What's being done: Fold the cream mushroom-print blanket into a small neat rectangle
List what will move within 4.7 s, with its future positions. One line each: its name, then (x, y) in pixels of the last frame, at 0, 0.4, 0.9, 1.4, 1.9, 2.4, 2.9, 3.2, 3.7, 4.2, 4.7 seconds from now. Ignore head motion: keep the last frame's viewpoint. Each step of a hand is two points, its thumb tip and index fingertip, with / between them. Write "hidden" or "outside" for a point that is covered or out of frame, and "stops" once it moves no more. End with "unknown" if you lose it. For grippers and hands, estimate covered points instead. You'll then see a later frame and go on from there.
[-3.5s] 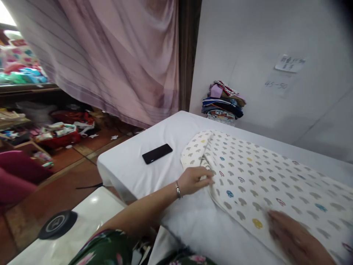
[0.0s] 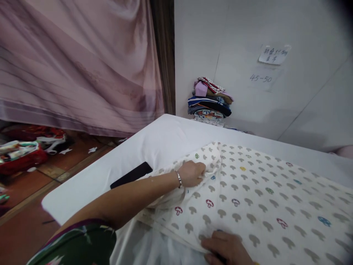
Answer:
cream mushroom-print blanket: (268, 200) (264, 198) (243, 188) (230, 189) (230, 199) (235, 199) (238, 202) (240, 204) (238, 205) (239, 201) (263, 209)
left hand: (201, 179)/(204, 173) (176, 139)/(180, 135) (171, 162)/(174, 154) (114, 187)/(113, 185) (129, 190)/(125, 190) (123, 193)/(121, 188) (144, 221)/(151, 216) (146, 216)/(149, 214) (136, 224)/(142, 218) (126, 211)/(131, 211) (104, 209)/(116, 200)

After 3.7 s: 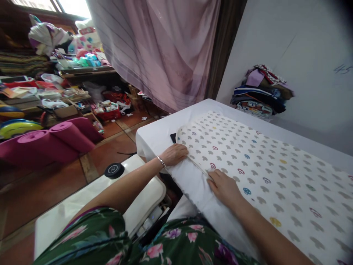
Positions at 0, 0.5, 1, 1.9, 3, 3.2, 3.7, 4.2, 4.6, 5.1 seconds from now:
cream mushroom-print blanket: (271, 168) (272, 168) (294, 184) (266, 160) (260, 159) (261, 159) (261, 161) (255, 166) (261, 174) (255, 175)
left hand: (186, 156)/(189, 156) (180, 148)/(182, 150) (169, 142)/(174, 141) (266, 220)/(262, 218) (262, 214)/(266, 220) (266, 220)/(269, 220) (264, 221)/(258, 224) unknown
right hand: (210, 179)/(210, 180) (212, 179)/(208, 181) (209, 178)/(206, 177) outside outside outside outside outside outside outside

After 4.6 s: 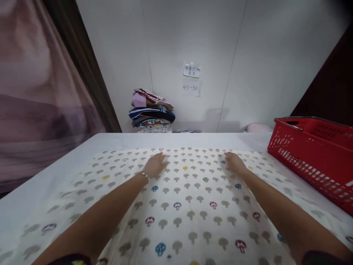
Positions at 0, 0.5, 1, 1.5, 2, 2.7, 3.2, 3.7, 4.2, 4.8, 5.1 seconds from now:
cream mushroom-print blanket: (182, 193) (181, 194) (182, 182) (173, 173) (172, 173) (176, 171) (175, 170) (175, 172) (173, 176) stops
left hand: (166, 163)/(165, 156) (158, 149)/(158, 149) (161, 141)/(158, 135) (169, 226)/(179, 205) (182, 235)/(192, 231) (187, 236)/(195, 226) (194, 233)/(196, 226) (196, 234)/(197, 228) (194, 219)/(194, 214) (196, 222)/(198, 214) (196, 226)/(199, 220)
right hand: (227, 158)/(225, 155) (228, 151)/(227, 151) (219, 144)/(224, 138) (262, 178)/(259, 175) (299, 187)/(304, 195) (311, 186)/(309, 184) (328, 216)/(331, 225) (332, 228)/(322, 217) (296, 223)/(287, 218) (268, 232)/(261, 228) (288, 253)/(276, 245)

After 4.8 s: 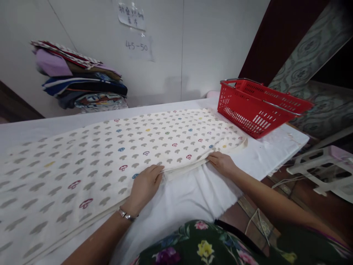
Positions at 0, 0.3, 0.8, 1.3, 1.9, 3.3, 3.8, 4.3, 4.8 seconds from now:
cream mushroom-print blanket: (131, 147) (132, 149) (133, 149) (130, 153) (131, 157) (132, 151) stops
left hand: (161, 173)/(164, 169) (162, 176)/(165, 172) (167, 179)/(169, 174) (167, 176)/(168, 173) (169, 185)/(173, 180) (166, 185)/(173, 183) (166, 187)/(172, 188) stops
right hand: (211, 161)/(208, 161) (220, 166)/(215, 166) (219, 168)/(214, 167) (194, 176)/(192, 174) (196, 182)/(189, 183) (195, 181)/(188, 179) (219, 166)/(212, 161) (217, 160)/(212, 158) (218, 161)/(214, 161)

